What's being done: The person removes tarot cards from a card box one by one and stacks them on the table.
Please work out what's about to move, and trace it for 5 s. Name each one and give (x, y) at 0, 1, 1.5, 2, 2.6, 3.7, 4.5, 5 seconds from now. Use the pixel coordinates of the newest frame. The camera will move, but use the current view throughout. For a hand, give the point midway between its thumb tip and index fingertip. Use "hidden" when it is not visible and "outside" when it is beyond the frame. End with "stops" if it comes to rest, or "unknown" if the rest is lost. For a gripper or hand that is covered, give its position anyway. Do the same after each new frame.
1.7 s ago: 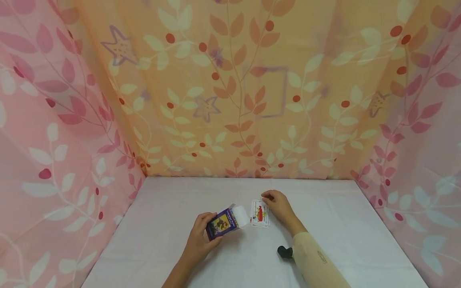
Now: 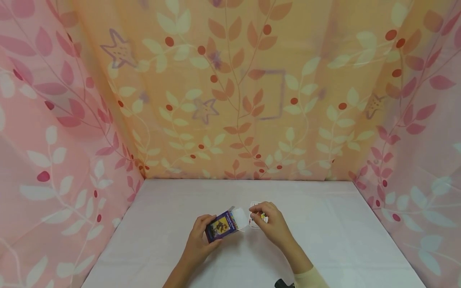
right hand: (250, 214) (241, 223) (238, 225) (237, 225) (238, 226) (241, 222) (248, 217) (251, 214)

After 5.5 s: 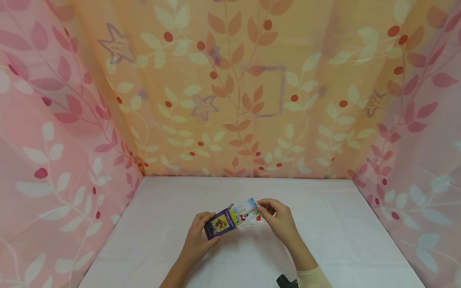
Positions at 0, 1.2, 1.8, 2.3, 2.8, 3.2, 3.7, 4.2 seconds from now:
tarot card with pale sky and green field: (245, 212) (258, 201) (260, 200) (258, 203) (259, 207) (258, 209) stops
right hand: (256, 207) (270, 191) (268, 188) (262, 189) (262, 193) (261, 196) stops

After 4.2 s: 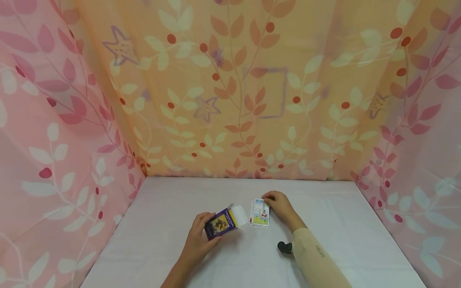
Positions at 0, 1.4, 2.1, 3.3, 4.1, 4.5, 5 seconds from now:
right hand: (263, 200) (262, 202) (264, 203) (257, 210) (248, 217) (242, 220) (238, 223)

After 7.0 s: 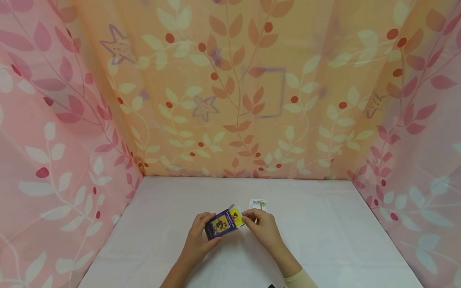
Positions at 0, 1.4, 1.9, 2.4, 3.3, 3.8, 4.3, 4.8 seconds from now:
yellow tarot card with a standing figure: (236, 215) (242, 211) (245, 210) (250, 208) (259, 203) (261, 201) (260, 204) (259, 207)
right hand: (241, 219) (254, 209) (259, 206) (264, 203) (271, 192) (270, 188) (265, 189) (263, 192)

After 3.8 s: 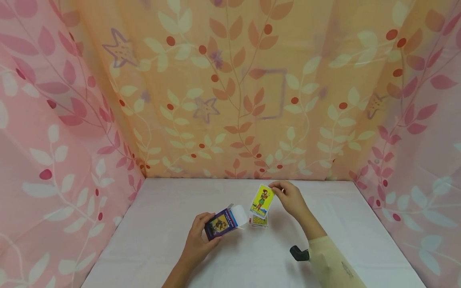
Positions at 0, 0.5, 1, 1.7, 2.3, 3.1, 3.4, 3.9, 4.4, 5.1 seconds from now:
yellow tarot card with a standing figure: (262, 202) (261, 205) (260, 208) stops
right hand: (271, 188) (266, 190) (264, 193) (263, 197) (262, 200) (261, 201) (261, 202) (262, 198) (263, 196) (259, 201)

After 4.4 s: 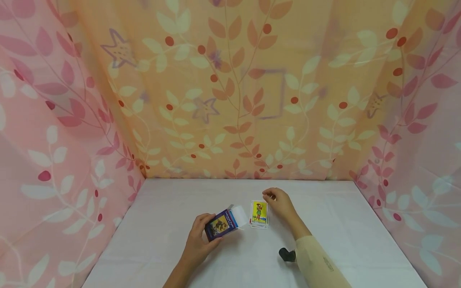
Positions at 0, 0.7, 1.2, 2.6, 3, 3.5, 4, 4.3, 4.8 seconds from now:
right hand: (263, 196) (259, 202) (252, 210) (240, 222) (238, 223) (238, 225) (241, 222) (244, 219) (250, 213)

